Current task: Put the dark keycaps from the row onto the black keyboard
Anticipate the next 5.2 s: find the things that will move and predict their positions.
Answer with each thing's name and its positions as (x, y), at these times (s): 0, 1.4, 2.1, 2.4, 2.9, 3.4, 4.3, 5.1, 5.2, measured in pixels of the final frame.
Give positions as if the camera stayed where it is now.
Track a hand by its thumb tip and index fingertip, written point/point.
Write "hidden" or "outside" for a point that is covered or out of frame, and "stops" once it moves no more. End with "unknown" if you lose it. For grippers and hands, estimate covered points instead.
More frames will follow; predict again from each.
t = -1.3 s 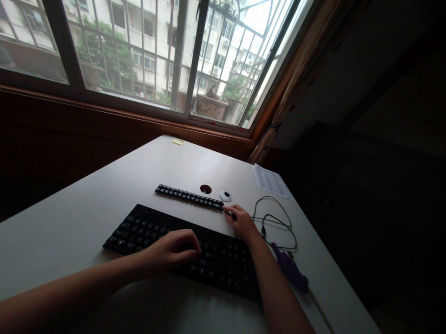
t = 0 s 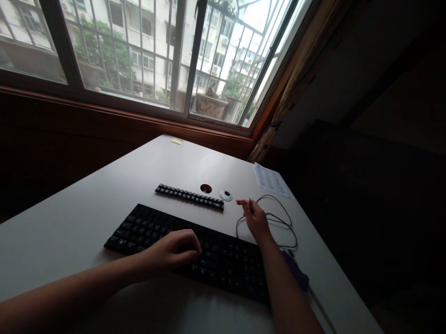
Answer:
keycap puller with black handle: (251, 207) (244, 240) (244, 237) (243, 237) (238, 237) (239, 238) stops
left hand: (198, 254)/(200, 255) (193, 275)/(214, 263) stops
right hand: (244, 203)/(237, 203) (231, 241)/(233, 243) (235, 236)/(235, 244) (234, 236)/(235, 244) (229, 237)/(232, 243) (231, 238)/(234, 247) stops

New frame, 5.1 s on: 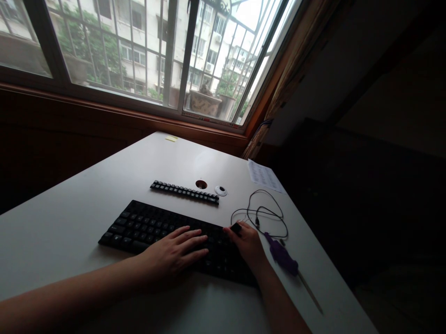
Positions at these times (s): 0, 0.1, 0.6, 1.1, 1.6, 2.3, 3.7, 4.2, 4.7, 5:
keycap puller with black handle: (236, 228) (236, 228) (230, 232) (236, 230) (242, 229) (229, 238) (226, 247) (224, 251) stops
dark keycap: hidden hidden hidden hidden hidden (203, 242) (199, 251) stops
left hand: (189, 265)/(210, 253) (188, 265)/(210, 253) (190, 265)/(210, 253) (190, 265)/(210, 253) (191, 265)/(210, 252) (197, 242)/(202, 231) (198, 252)/(202, 237) (198, 252)/(202, 236) (193, 256)/(204, 238) (192, 259)/(205, 239)
right hand: (227, 229)/(230, 238) (227, 229)/(230, 238) (222, 231)/(224, 236) (227, 228)/(229, 237) (228, 227)/(230, 233) (212, 241)/(210, 241) (206, 255)/(203, 248) (205, 256)/(201, 248) (204, 257)/(203, 245) (207, 257)/(206, 245)

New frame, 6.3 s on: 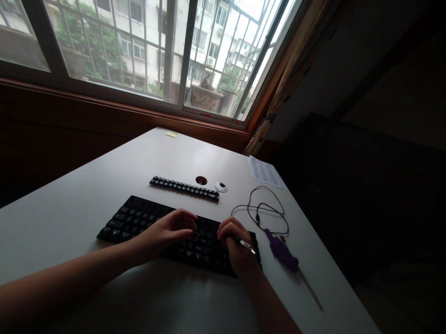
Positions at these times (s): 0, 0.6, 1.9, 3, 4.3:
keycap puller with black handle: (242, 243) (232, 232) (239, 214) (231, 199) (231, 199)
dark keycap: (194, 230) (194, 229) (226, 207) (221, 198) (220, 197)
left hand: (193, 233)/(195, 220) (193, 232)/(196, 221) (195, 236)/(199, 229) (195, 240)/(199, 236) (195, 241)/(199, 236)
right hand: (228, 237)/(225, 245) (230, 221)/(223, 230) (229, 211)/(228, 208) (224, 200)/(223, 198) (223, 198)/(223, 195)

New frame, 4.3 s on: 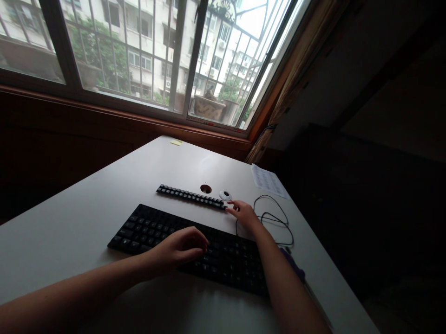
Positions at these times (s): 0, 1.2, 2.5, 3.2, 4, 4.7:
keycap puller with black handle: (236, 209) (246, 239) (232, 243) (234, 246) (232, 244) (248, 239)
dark keycap: hidden hidden (211, 248) (211, 252) (209, 257) (202, 241)
left hand: (204, 253)/(208, 247) (198, 278)/(218, 263) (209, 251)/(212, 243) (206, 255)/(210, 249) (206, 259)/(209, 256) (202, 244)/(203, 229)
right hand: (228, 208)/(228, 205) (238, 241)/(238, 243) (219, 249)/(217, 249) (221, 250)/(218, 249) (223, 251)/(219, 249) (241, 239)/(237, 241)

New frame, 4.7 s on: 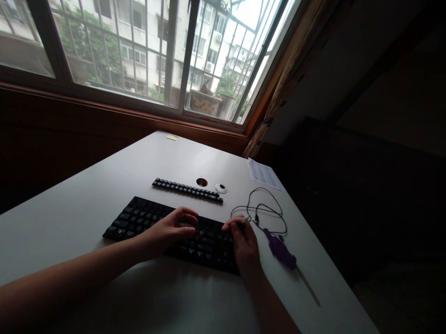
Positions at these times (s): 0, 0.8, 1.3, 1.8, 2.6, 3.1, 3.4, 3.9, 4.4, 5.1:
keycap puller with black handle: (240, 225) (219, 244) (248, 209) (236, 200) (236, 201) stops
dark keycap: (197, 228) (199, 237) (235, 205) (227, 200) stops
left hand: (195, 230)/(197, 217) (197, 237)/(200, 222) (198, 232)/(201, 228) (199, 232)/(201, 231) stops
right hand: (234, 225)/(230, 228) (203, 245)/(201, 236) (237, 208)/(236, 205) (229, 202)/(227, 200) (228, 203)/(226, 199) (228, 203)/(226, 198) (227, 203)/(226, 199) (227, 203)/(226, 198) (225, 203)/(223, 197) (224, 202)/(222, 198)

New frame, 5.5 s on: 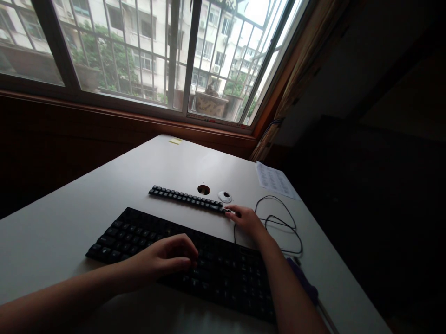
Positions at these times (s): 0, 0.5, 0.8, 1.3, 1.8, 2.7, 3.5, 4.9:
keycap puller with black handle: (237, 213) (239, 214) (239, 213) (258, 209) (254, 237) (265, 243) (238, 258) (258, 253)
left hand: (192, 262)/(196, 258) (191, 263)/(195, 258) (191, 263)/(196, 257) (191, 271)/(197, 265) (190, 299)/(204, 301) (184, 277)/(207, 262) (199, 270)/(205, 255) (196, 262)/(196, 253)
right hand: (228, 214)/(225, 208) (230, 215)/(228, 209) (230, 215)/(228, 209) (261, 197)/(256, 202) (256, 231)/(249, 230) (253, 245)/(251, 250) (225, 264)/(220, 263) (251, 250)/(242, 249)

